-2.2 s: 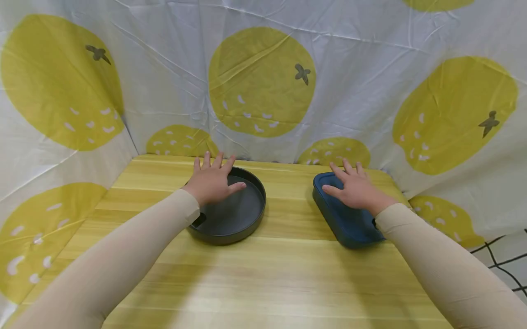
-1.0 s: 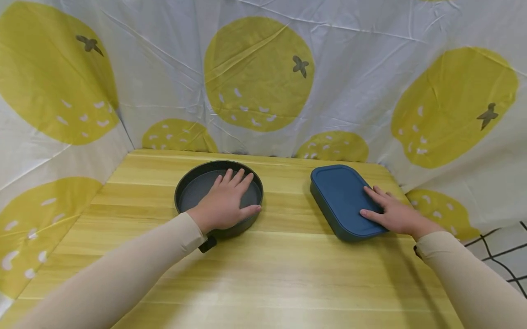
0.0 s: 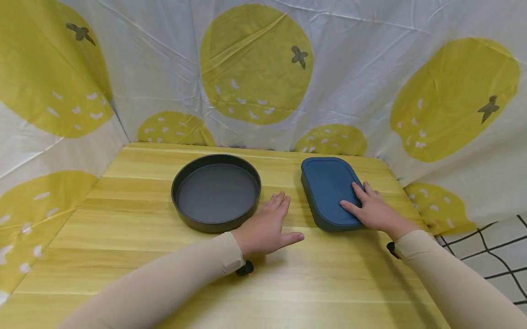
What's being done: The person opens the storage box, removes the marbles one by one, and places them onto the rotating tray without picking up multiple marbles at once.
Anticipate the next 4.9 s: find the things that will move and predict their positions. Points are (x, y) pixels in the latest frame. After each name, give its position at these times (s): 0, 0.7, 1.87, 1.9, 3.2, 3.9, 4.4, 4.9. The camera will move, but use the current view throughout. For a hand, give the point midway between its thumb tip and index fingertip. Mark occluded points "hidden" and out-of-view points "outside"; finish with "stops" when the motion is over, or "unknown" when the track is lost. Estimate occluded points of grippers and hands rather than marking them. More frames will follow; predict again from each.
blue storage box: (329, 201) (316, 199) (308, 202) (309, 202) (311, 198) stops
blue box lid: (333, 191) (317, 187) (309, 193) (309, 193) (311, 191) (312, 191) (312, 189) (315, 184)
right hand: (354, 193) (334, 190) (322, 199) (321, 200) (301, 220) (302, 220) (304, 220) (309, 209)

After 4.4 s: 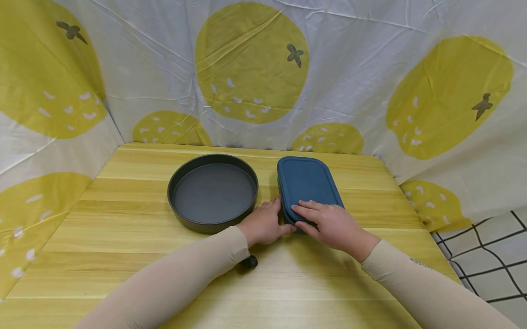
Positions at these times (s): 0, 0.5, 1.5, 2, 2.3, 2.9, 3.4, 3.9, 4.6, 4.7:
blue box lid: (310, 188) (312, 183) (334, 169) (349, 182) (355, 184) (361, 191) (359, 197) stops
right hand: (301, 219) (307, 208) (352, 185) (376, 190) (384, 199) (391, 214) (394, 220) (394, 223) (381, 206) (376, 199)

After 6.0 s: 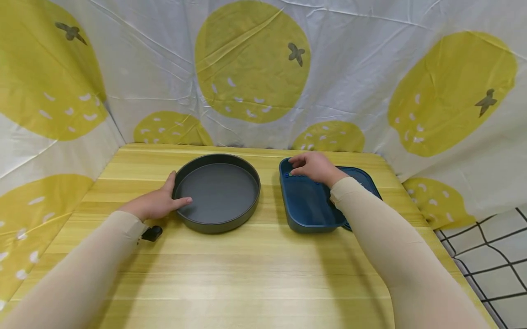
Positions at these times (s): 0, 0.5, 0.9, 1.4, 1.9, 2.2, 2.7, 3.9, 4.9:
blue marble: hidden hidden hidden hidden hidden hidden (287, 167) (249, 172) (200, 173)
right hand: (296, 168) (294, 177) (294, 177) (290, 181) (289, 182) (289, 180) (291, 170) (253, 175) (245, 179)

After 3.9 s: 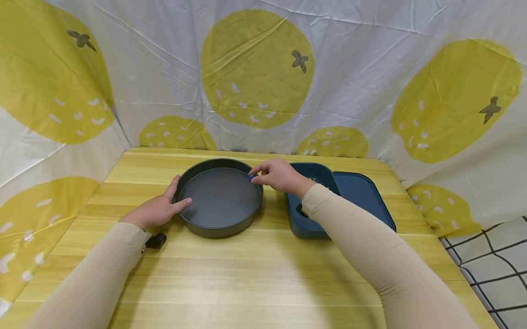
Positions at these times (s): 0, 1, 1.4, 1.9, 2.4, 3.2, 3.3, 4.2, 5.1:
blue marble: (252, 176) (206, 175) stops
yellow-green glass marble: hidden hidden hidden hidden hidden (289, 184) (289, 183) (277, 163) (229, 172)
right hand: (256, 179) (248, 183) (270, 171) (296, 179) (295, 183) (292, 186) (292, 184) (281, 164) (234, 175)

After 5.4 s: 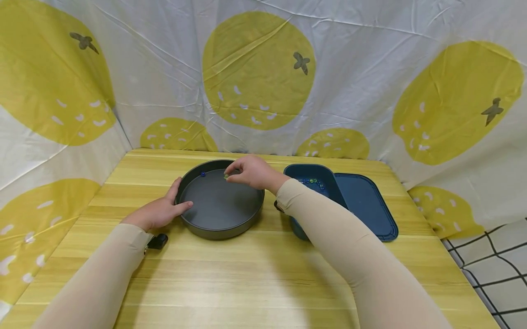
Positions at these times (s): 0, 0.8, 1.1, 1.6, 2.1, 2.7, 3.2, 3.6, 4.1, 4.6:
yellow-green glass marble: (226, 176) (204, 179) stops
right hand: (230, 180) (235, 175) (264, 165) (294, 172) (299, 181) (296, 187) (294, 189) (294, 189) (295, 183) (297, 176)

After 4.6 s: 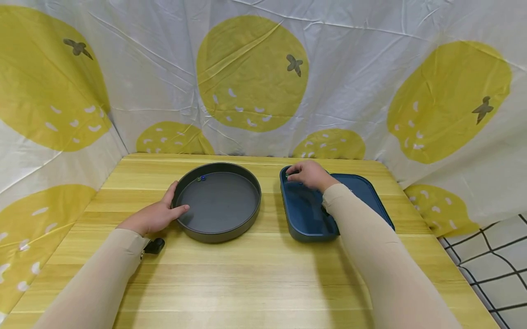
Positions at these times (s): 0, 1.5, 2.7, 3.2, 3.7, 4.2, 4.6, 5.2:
green glass marble: (287, 176) (247, 167) (220, 179) (218, 181) (209, 194) stops
right hand: (293, 177) (254, 167) (227, 180) (225, 182) (224, 182) (247, 167) (282, 163) (304, 177)

